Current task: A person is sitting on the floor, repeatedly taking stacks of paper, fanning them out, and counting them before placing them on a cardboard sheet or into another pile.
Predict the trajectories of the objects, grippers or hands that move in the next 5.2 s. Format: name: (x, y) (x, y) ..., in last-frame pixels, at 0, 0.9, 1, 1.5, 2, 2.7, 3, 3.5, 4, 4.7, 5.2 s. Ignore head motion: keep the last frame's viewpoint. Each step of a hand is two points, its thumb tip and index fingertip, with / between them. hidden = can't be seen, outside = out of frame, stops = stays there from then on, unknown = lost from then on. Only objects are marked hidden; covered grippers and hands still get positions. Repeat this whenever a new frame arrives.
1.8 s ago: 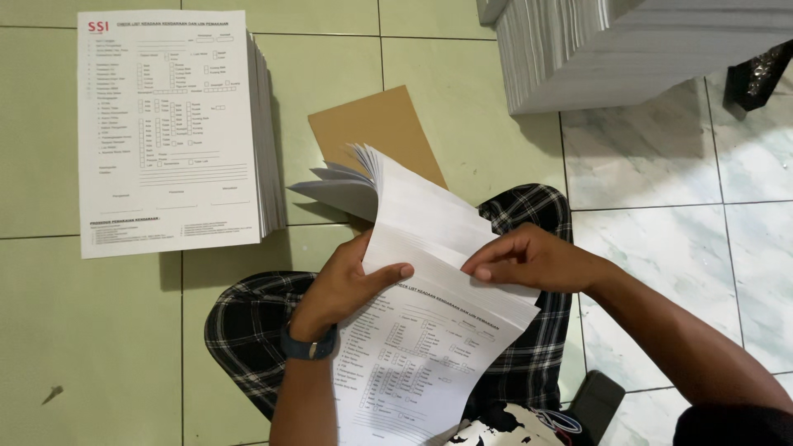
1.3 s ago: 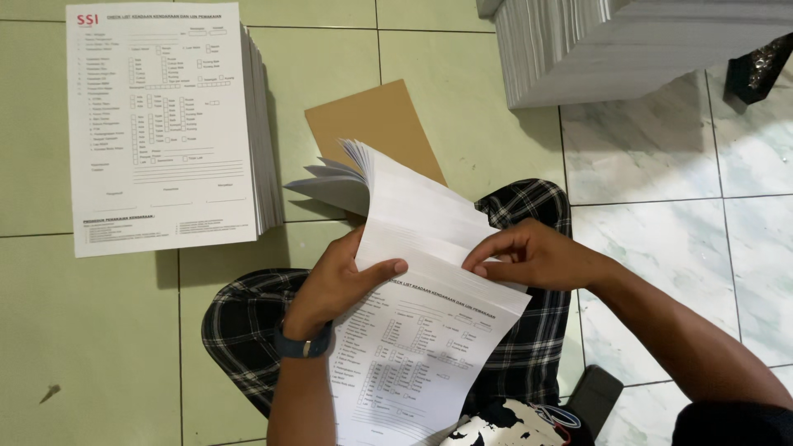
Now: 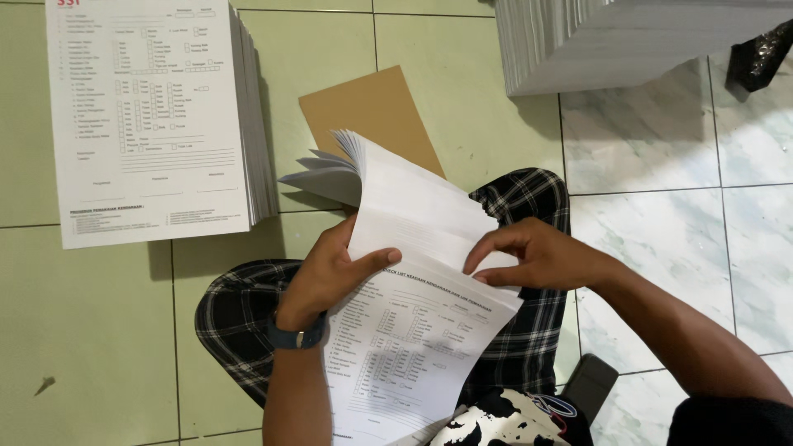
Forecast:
left hand: (410, 256)/(393, 248) (411, 257)/(393, 251) (408, 255)/(391, 250) (408, 257)/(391, 250) (407, 258)/(388, 250) (395, 267)/(376, 253) (394, 265)/(378, 252) (395, 266)/(379, 250) (394, 270)/(379, 252) (389, 272)/(375, 253) (386, 266)/(380, 237)
right hand: (484, 286)/(468, 276) (479, 286)/(464, 288) (477, 293)/(462, 290) (480, 291)/(463, 278) (478, 293)/(462, 290) (476, 305)/(461, 296) (475, 301)/(457, 300) (465, 304)/(456, 307) (464, 306)/(453, 315) (466, 313)/(454, 314) (440, 322)/(445, 278)

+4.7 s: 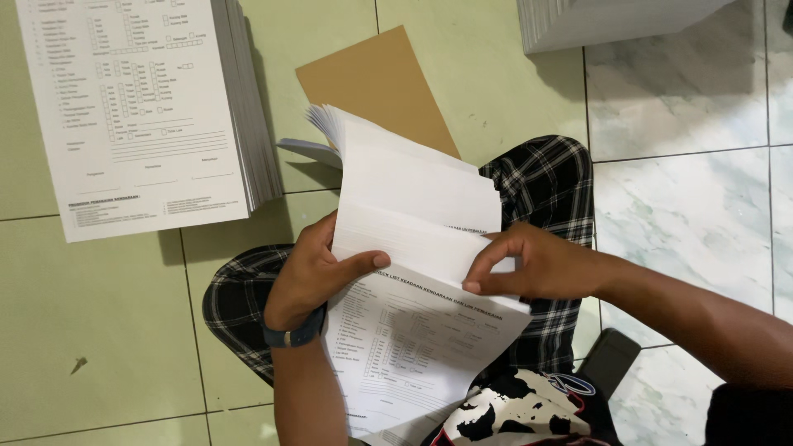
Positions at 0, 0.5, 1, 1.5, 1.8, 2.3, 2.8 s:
left hand: (392, 261)/(376, 239) (388, 254)/(383, 220) (398, 247)/(378, 233) (404, 241)/(385, 232) (394, 243)/(387, 212) (396, 244)/(389, 211) (395, 238)/(393, 210)
right hand: (476, 300)/(464, 300) (448, 311)/(452, 265) (471, 316)/(450, 319) (476, 290)/(464, 281) (466, 293)/(462, 270) (475, 284)/(458, 273) (465, 320)/(454, 307)

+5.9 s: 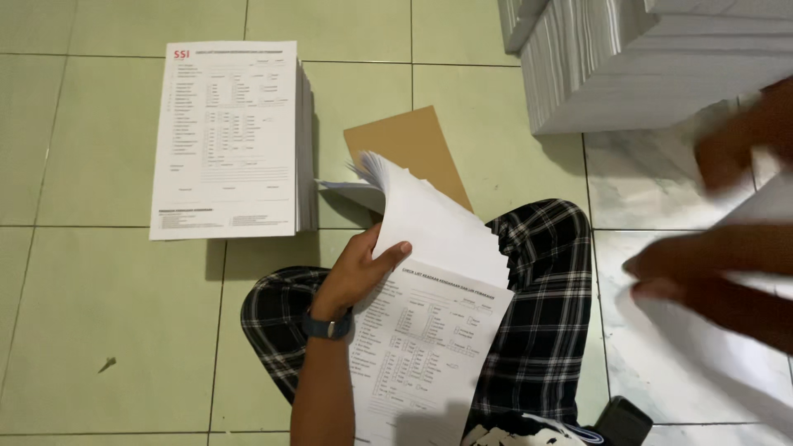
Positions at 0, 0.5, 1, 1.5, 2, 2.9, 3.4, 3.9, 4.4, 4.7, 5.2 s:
sheaf of printed white forms: (428, 285) (414, 301) (428, 297) (439, 296) (453, 289) (456, 317) (436, 187) (386, 176) (394, 189) (464, 183) (458, 62)
single printed white form: hidden (452, 331) (424, 367) (434, 373) hidden hidden hidden hidden hidden hidden hidden
left hand: (414, 245)/(410, 253) (410, 260)/(413, 239) (403, 244)/(413, 237) (415, 268)/(425, 240) (423, 279)/(425, 239) (391, 347)/(355, 274) (399, 209)/(364, 160) (362, 165)/(337, 129) (413, 172)/(393, 143) (424, 177)/(406, 149) (406, 146)/(389, 117)

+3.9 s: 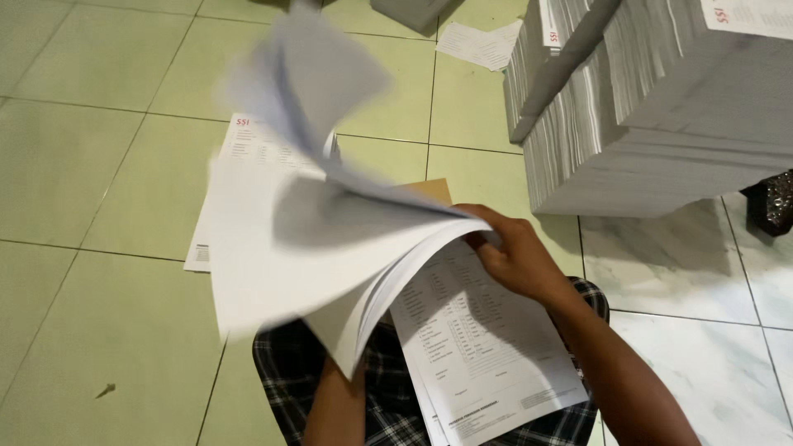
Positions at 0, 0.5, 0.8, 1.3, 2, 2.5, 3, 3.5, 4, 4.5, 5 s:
sheaf of printed white forms: (396, 242) (402, 254) (463, 255) (460, 162) (438, 153) (419, 237) (431, 235) (430, 251) (441, 249) (443, 247) (452, 244)
left hand: (378, 231)/(360, 200) (420, 241)/(406, 214) (429, 246)/(416, 220) (415, 220)/(404, 197) (395, 246)/(374, 229) (390, 263)/(377, 248) (399, 257)/(376, 240) (395, 267)/(382, 259) (411, 276)/(390, 257) (413, 272)/(382, 249) (397, 275)/(391, 252)
right hand: (478, 250)/(450, 219) (500, 279)/(445, 251) (553, 241)/(527, 199) (487, 202)/(491, 198) (468, 241)/(482, 210) (450, 258)/(455, 235) (461, 256)/(465, 236) (464, 270)/(465, 255) (469, 270)/(476, 244) (472, 263)/(477, 243) (483, 266)/(486, 244)

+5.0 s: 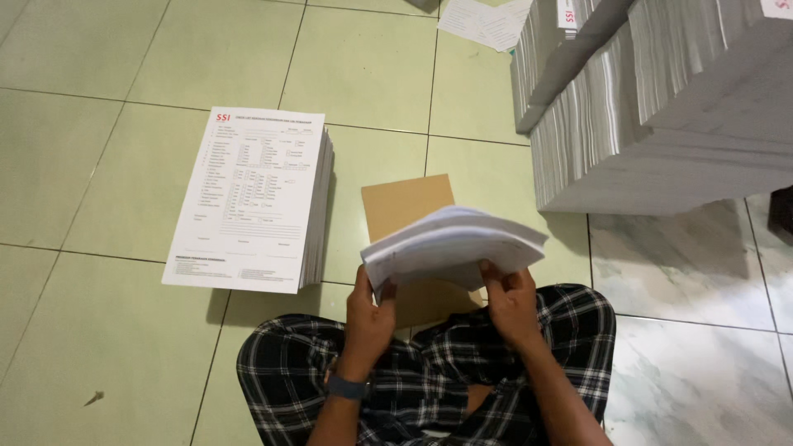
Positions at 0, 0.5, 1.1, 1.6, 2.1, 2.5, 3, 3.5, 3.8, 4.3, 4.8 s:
sheaf of printed white forms: (452, 250) (422, 229) (425, 227) (436, 237) (446, 234) (444, 216) (443, 264) (428, 215) (451, 262) (439, 239) (448, 264)
left hand: (392, 285)/(387, 260) (386, 261)/(378, 237) (404, 253)/(397, 232) (391, 269)/(376, 244) (388, 279)/(381, 251) (408, 255)/(395, 227) (395, 285)/(363, 251) (388, 260)/(390, 239) (403, 282)/(377, 249) (401, 274)/(376, 251) (408, 288)/(382, 262)
right hand: (486, 273)/(489, 249) (463, 255)/(463, 240) (458, 246)/(457, 225) (487, 265)/(487, 246) (484, 269)/(486, 254) (464, 250)/(460, 234) (484, 277)/(490, 248) (468, 249)/(466, 224) (479, 283)/(490, 252) (467, 271)/(485, 232) (473, 286)/(490, 254)

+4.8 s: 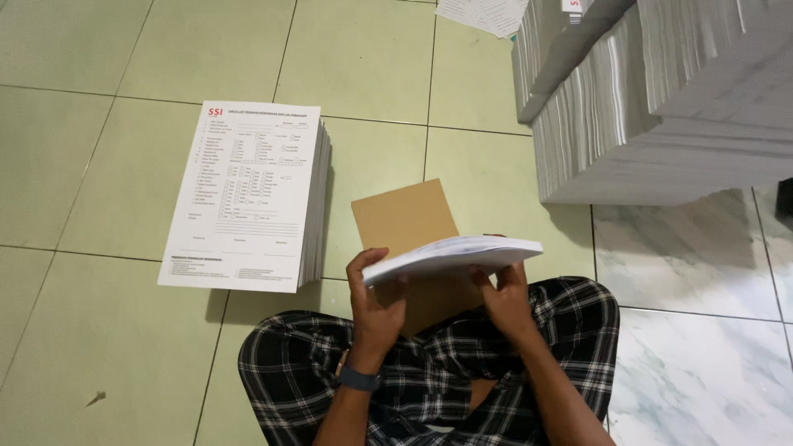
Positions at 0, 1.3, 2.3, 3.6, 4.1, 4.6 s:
sheaf of printed white forms: (450, 259) (448, 260) (437, 230) (423, 221) (448, 258) (446, 253)
left hand: (410, 285)/(382, 259) (371, 273)/(367, 243) (378, 284)/(380, 264) (392, 260)/(388, 229) (395, 283)/(389, 261) (397, 288)/(390, 269)
right hand: (476, 280)/(492, 247) (468, 287)/(483, 260) (486, 264)/(481, 242) (463, 247)/(455, 227) (484, 277)/(480, 264) (477, 278)/(482, 253)

